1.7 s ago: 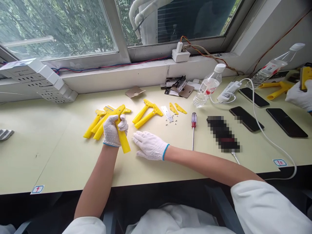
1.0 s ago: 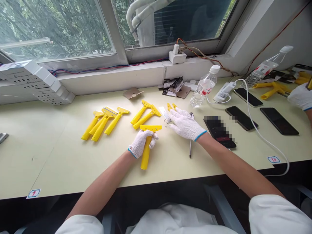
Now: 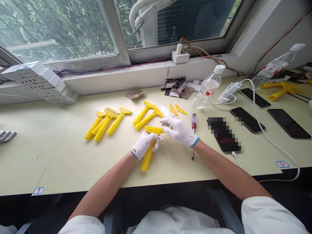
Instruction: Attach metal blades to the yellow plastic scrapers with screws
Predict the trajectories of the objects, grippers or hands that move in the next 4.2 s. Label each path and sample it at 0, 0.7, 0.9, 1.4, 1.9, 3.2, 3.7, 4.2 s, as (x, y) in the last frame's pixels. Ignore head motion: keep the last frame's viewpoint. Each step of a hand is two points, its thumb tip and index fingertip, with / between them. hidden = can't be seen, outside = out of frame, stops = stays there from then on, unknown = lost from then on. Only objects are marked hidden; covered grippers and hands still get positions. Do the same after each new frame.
yellow plastic scraper: (149, 148) (151, 149) (152, 149) (151, 148) (150, 148) (144, 108) (137, 113) (136, 113)
small yellow cover plate: (155, 130) (184, 104) (182, 106) (185, 108) stops
left hand: (159, 136)/(161, 140) (160, 138)/(163, 140) (160, 138)/(162, 144) (160, 137)/(162, 144) (160, 138)/(162, 142) (141, 109)/(146, 102) (134, 107)/(136, 103) (121, 115)/(120, 110)
right hand: (163, 127)/(160, 125) (188, 109)/(185, 106) (188, 108)/(187, 105) (167, 130)/(164, 130) (163, 133)/(164, 135) (173, 123)/(172, 123) (173, 116)/(175, 110) unknown

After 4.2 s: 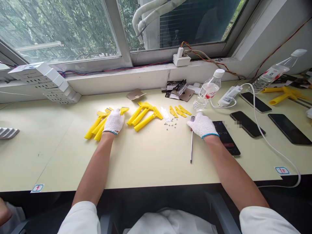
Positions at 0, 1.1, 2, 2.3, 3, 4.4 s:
yellow plastic scraper: (118, 117) (153, 146) (152, 149) stops
red and purple handled screwdriver: hidden (193, 116) (173, 119) (168, 116) (170, 116) (171, 117)
left hand: (121, 116)/(121, 110) (159, 142)/(163, 135) (162, 146)/(163, 143) stops

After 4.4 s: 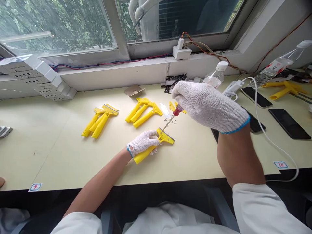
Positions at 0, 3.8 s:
right hand: (178, 99)/(177, 103) (173, 110)/(172, 106)

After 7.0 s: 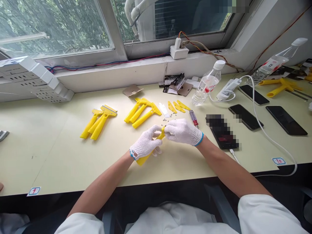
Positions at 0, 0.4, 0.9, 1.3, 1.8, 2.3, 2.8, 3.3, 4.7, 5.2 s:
yellow plastic scraper: (151, 147) (150, 144) (148, 140) (149, 142) (148, 142) (148, 142) (147, 143) (147, 143) (144, 143) (144, 142)
red and purple handled screwdriver: (196, 124) (196, 124) (196, 124) (199, 131) (191, 107) (190, 109) (190, 109) (189, 112) (171, 100) (171, 100)
thin metal blade: hidden hidden (157, 121) (156, 121) (153, 122) (152, 121) stops
left hand: (163, 143)/(163, 133) (161, 142)/(161, 131) (159, 134)/(157, 132) (159, 133)/(154, 139) (158, 130)/(154, 136) (157, 129)/(153, 134) (157, 129)/(152, 133) (157, 130)/(153, 137) (153, 128)/(150, 136) (153, 128)/(151, 137)
right hand: (167, 131)/(169, 134) (170, 130)/(168, 133) (176, 120)/(176, 120) (189, 118)/(195, 116) (201, 98)/(203, 98) (201, 103)/(202, 100) (201, 101)/(202, 100) (198, 105)/(200, 103) (178, 93)/(184, 78) (178, 92)/(184, 78)

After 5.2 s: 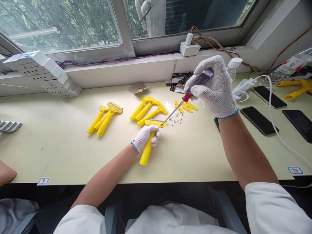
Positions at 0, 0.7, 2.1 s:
red and purple handled screwdriver: (185, 99) (185, 99) (186, 110)
right hand: (189, 91)/(198, 75) (189, 90)/(199, 75) (193, 104)/(195, 104)

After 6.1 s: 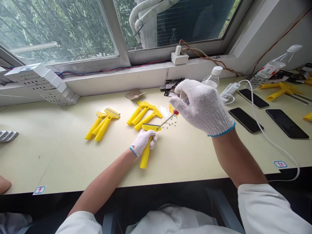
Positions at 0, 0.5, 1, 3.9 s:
yellow plastic scraper: (148, 145) (147, 144) (147, 144) (154, 140)
red and purple handled screwdriver: (175, 112) (175, 112) (173, 116) (201, 135)
thin metal blade: (152, 125) (152, 124) (151, 124) (171, 124)
left hand: (157, 133)/(154, 136) (156, 133)/(154, 135) (156, 132)/(153, 134) (163, 129)/(161, 134)
right hand: (172, 99)/(174, 98) (175, 106)/(173, 103) (177, 115)/(171, 112) (178, 127)/(180, 129)

